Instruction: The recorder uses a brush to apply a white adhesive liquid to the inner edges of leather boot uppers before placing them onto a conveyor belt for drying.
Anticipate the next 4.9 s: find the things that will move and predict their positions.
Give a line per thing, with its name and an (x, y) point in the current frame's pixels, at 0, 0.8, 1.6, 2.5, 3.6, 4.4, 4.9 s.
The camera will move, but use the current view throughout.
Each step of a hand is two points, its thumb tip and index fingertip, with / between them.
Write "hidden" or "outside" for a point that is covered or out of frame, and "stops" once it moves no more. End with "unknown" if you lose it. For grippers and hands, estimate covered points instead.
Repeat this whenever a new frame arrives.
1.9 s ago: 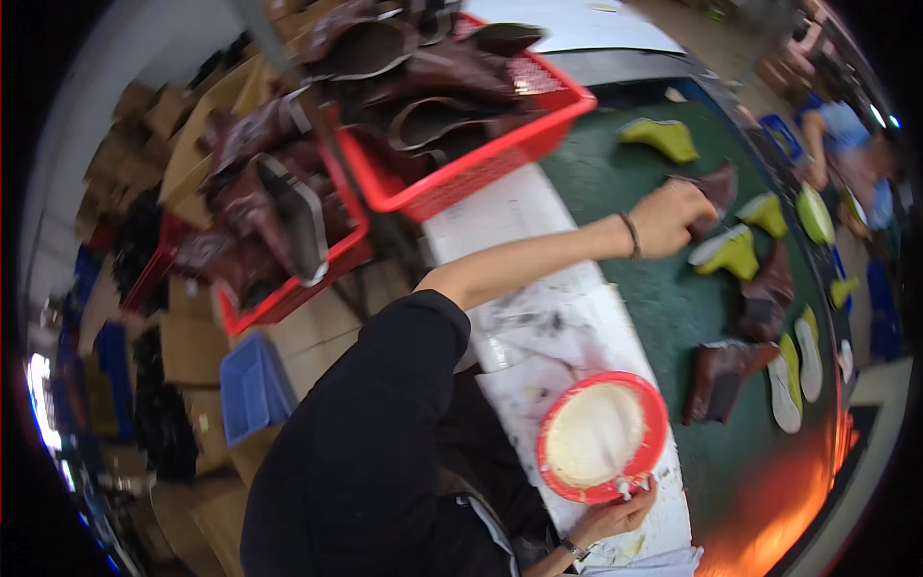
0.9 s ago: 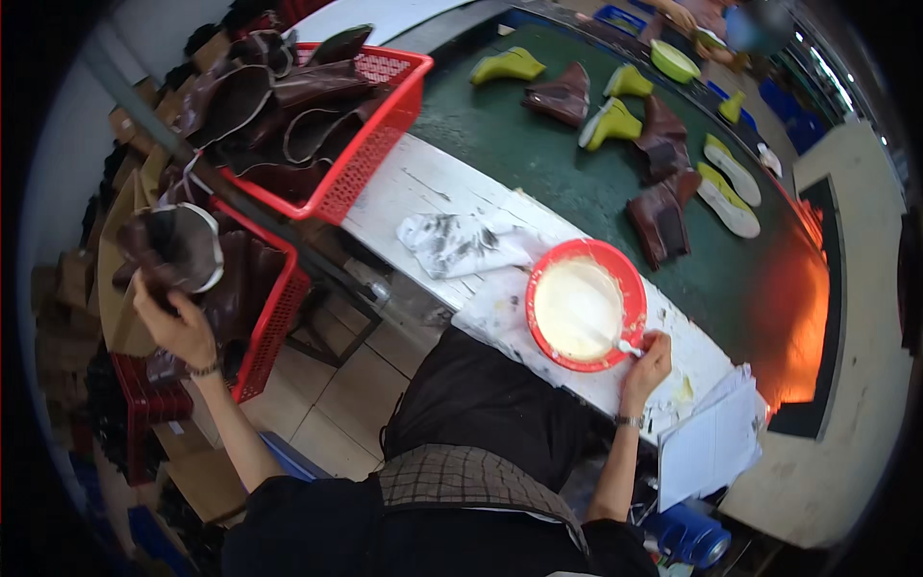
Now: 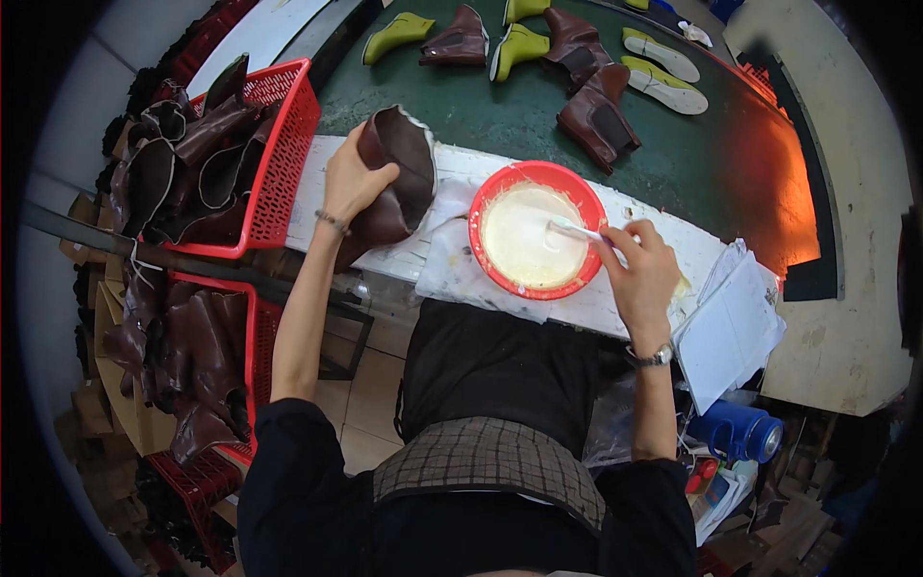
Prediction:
white glue brush: (580, 232) (556, 230) (593, 236) (598, 175) (574, 234) (552, 209) (528, 217)
brown leather boot upper: (389, 180) (441, 213) (402, 182) (504, 207) (406, 195) (475, 280) (522, 319)
left hand: (395, 167)/(375, 126) (434, 202)/(432, 170) (386, 237)/(378, 167) (451, 273)/(462, 242) (350, 260)/(351, 224) (401, 319)/(431, 221) (438, 341)/(491, 307)
right hand: (602, 246)/(608, 240) (580, 240)/(588, 227) (616, 250)/(621, 250) (621, 204)/(629, 188) (596, 236)/(601, 230) (588, 219)/(591, 203) (570, 219)/(569, 201)

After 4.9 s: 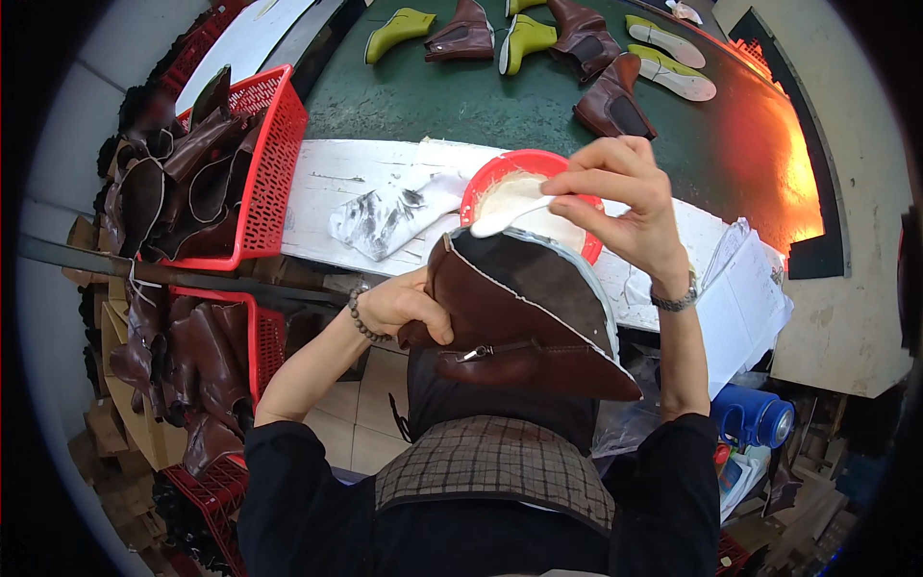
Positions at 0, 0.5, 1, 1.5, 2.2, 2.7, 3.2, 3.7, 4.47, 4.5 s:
white glue brush: (516, 211) (569, 234) (570, 202) (562, 183) (639, 194) (635, 208) (632, 193) (630, 194) (618, 181) (622, 182)
brown leather boot upper: (519, 314) (441, 263) (415, 152) (365, 129) (445, 43) (456, 29) (436, 83) (462, 93) stops
left hand: (435, 342)/(486, 304) (363, 310)/(376, 212) (399, 229)/(354, 176) (374, 201)/(346, 166) (421, 85)/(431, 76) (437, 57)/(449, 51) (403, 116)/(417, 81) (427, 82)/(428, 64) (366, 201)/(350, 179) (364, 205)/(357, 186)
right hand: (560, 210)/(557, 191) (589, 238)/(593, 218) (596, 228)/(597, 207) (594, 221)/(586, 212) (636, 219)/(631, 218) (631, 231)/(628, 229) (628, 219)/(625, 217) (625, 220)/(623, 218) (613, 206)/(614, 204) (616, 207)/(617, 205)

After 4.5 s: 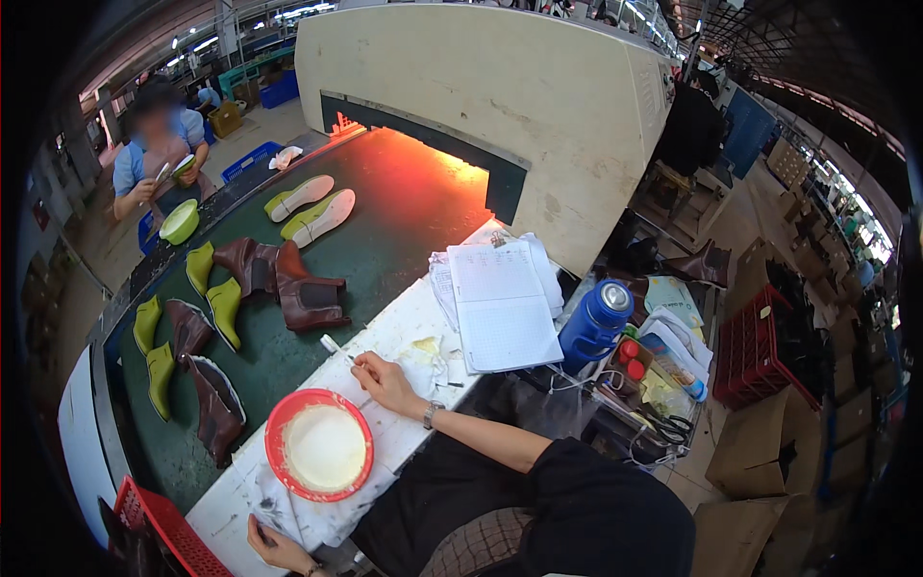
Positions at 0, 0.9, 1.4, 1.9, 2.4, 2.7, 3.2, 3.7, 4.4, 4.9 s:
white glue brush: (340, 351) (352, 342) (333, 356) (328, 358) (332, 356) (308, 408) (339, 432) (339, 396) (314, 450) (339, 417)
brown leather boot upper: hidden hidden (169, 559) (193, 506) (226, 507) (210, 513) (248, 523) (300, 517) (285, 514) (259, 505)
right hand: (355, 369)/(356, 364) (368, 359)/(366, 360) (350, 374)/(352, 369) (346, 376)/(348, 371) (351, 375)/(353, 371) (336, 402)/(335, 396) (351, 424)/(347, 415) (359, 394)/(354, 387) (330, 444)/(321, 431) (345, 406)/(346, 400)

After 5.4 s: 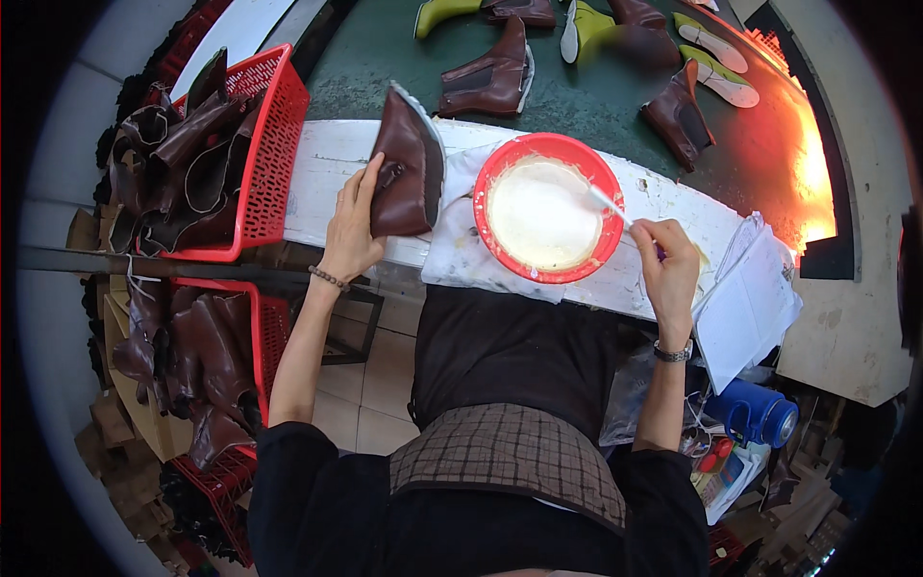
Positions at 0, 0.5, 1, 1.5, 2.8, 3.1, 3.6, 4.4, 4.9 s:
white glue brush: (610, 206) (554, 215) (592, 192) (551, 242) (573, 196) (560, 209) (568, 210) (658, 182) (652, 194)
brown leather boot upper: (407, 167) (473, 151) (525, 150) (512, 125) (514, 265) (526, 307) (522, 289) (340, 77) (358, 17)
left hand: (379, 230)/(380, 155) (428, 244)/(410, 167) (466, 225)/(423, 142) (460, 176)/(447, 117) (403, 288)/(420, 270) (434, 311)/(465, 292) (415, 306)/(447, 286) (352, 133)/(385, 108) (358, 47)/(378, 45)
right hand: (634, 231)/(637, 227) (592, 231)/(593, 217) (618, 214)/(629, 193) (592, 259)/(598, 242) (611, 209)/(615, 190) (599, 212)/(600, 195) (603, 213)/(605, 189) (658, 204)/(649, 202) (648, 219)/(641, 217)

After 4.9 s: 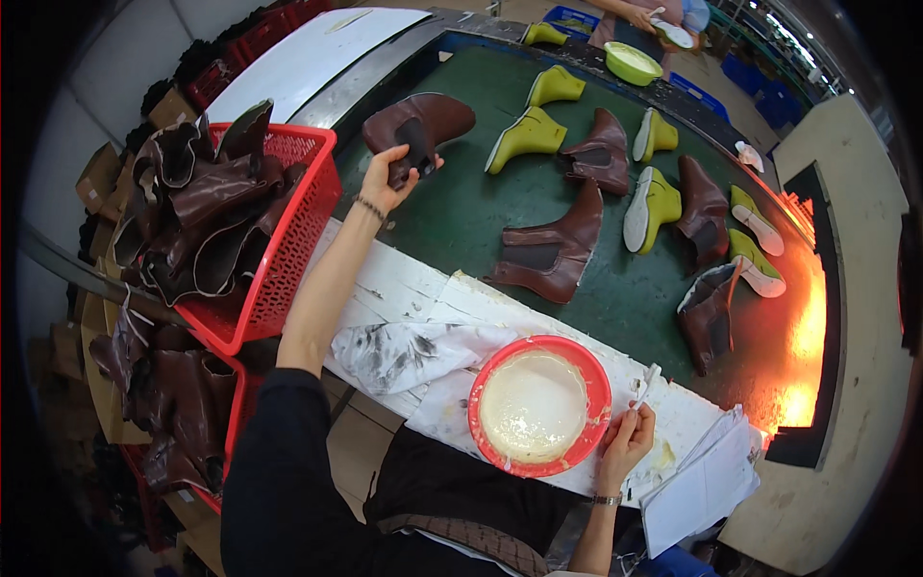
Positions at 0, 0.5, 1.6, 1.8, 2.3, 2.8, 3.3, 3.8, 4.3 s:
white glue brush: (645, 388) (643, 381) (632, 369) (634, 372) (567, 404) (594, 431) (566, 408) (577, 396) (596, 415)
brown leather boot upper: (415, 130) (426, 158) stops
brown leather boot upper: hidden hidden (92, 375) (168, 319) (402, 318) (410, 327) (451, 440) (420, 343) (421, 321)
left hand: (408, 147)/(428, 149) (400, 206)/(376, 181) (120, 412)/(113, 403) (170, 410)/(158, 397) (391, 348)/(378, 294) (403, 326)/(406, 293) (440, 421)/(446, 410) (427, 338)/(418, 296) (395, 377)/(396, 295)
right hand: (634, 411)/(628, 406) (633, 406)/(630, 398) (627, 398)/(623, 391) (626, 397)/(620, 391) (583, 412)/(586, 410) (612, 443)/(618, 437) (591, 427)/(601, 416) (590, 419)/(595, 410) (615, 430)/(621, 424)

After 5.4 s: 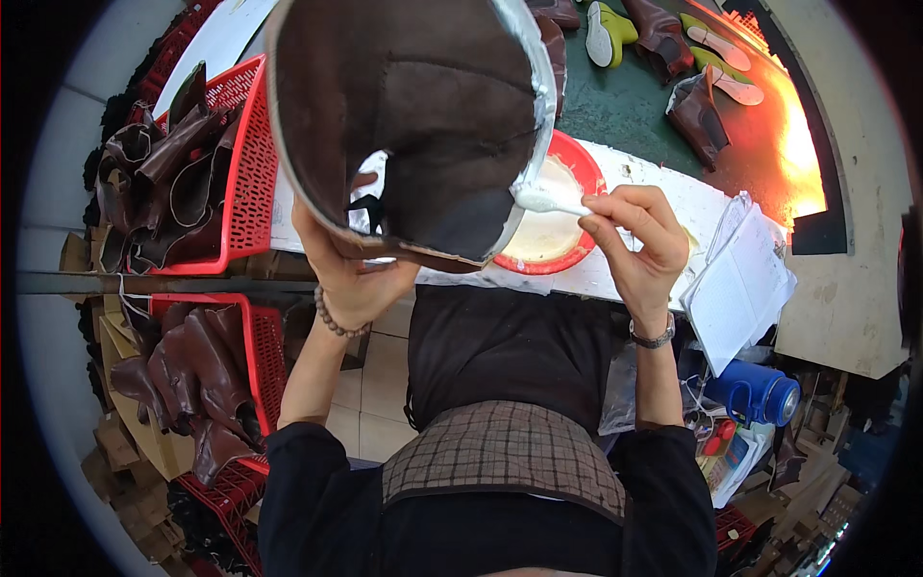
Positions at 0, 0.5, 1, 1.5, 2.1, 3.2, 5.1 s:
white glue brush: (554, 203) (520, 267) (575, 207) (535, 181) (543, 188) (623, 177) (616, 209)
brown leather boot upper: (411, 130) (310, 192) (403, 145) (406, 234) (476, 277) (366, 161) hidden
left hand: (418, 250)/(321, 186) (383, 214)/(357, 188) (333, 210)/(289, 142) (328, 257)/(316, 195) (390, 317)/(425, 271) (340, 230)/(348, 198) (244, 87)/(242, 59)
right hand: (584, 223)/(594, 199) (553, 281)/(561, 256) (594, 209)/(597, 203) (580, 195)/(581, 179) (584, 189)/(586, 173) (631, 194)/(626, 189) (634, 204)/(621, 217)

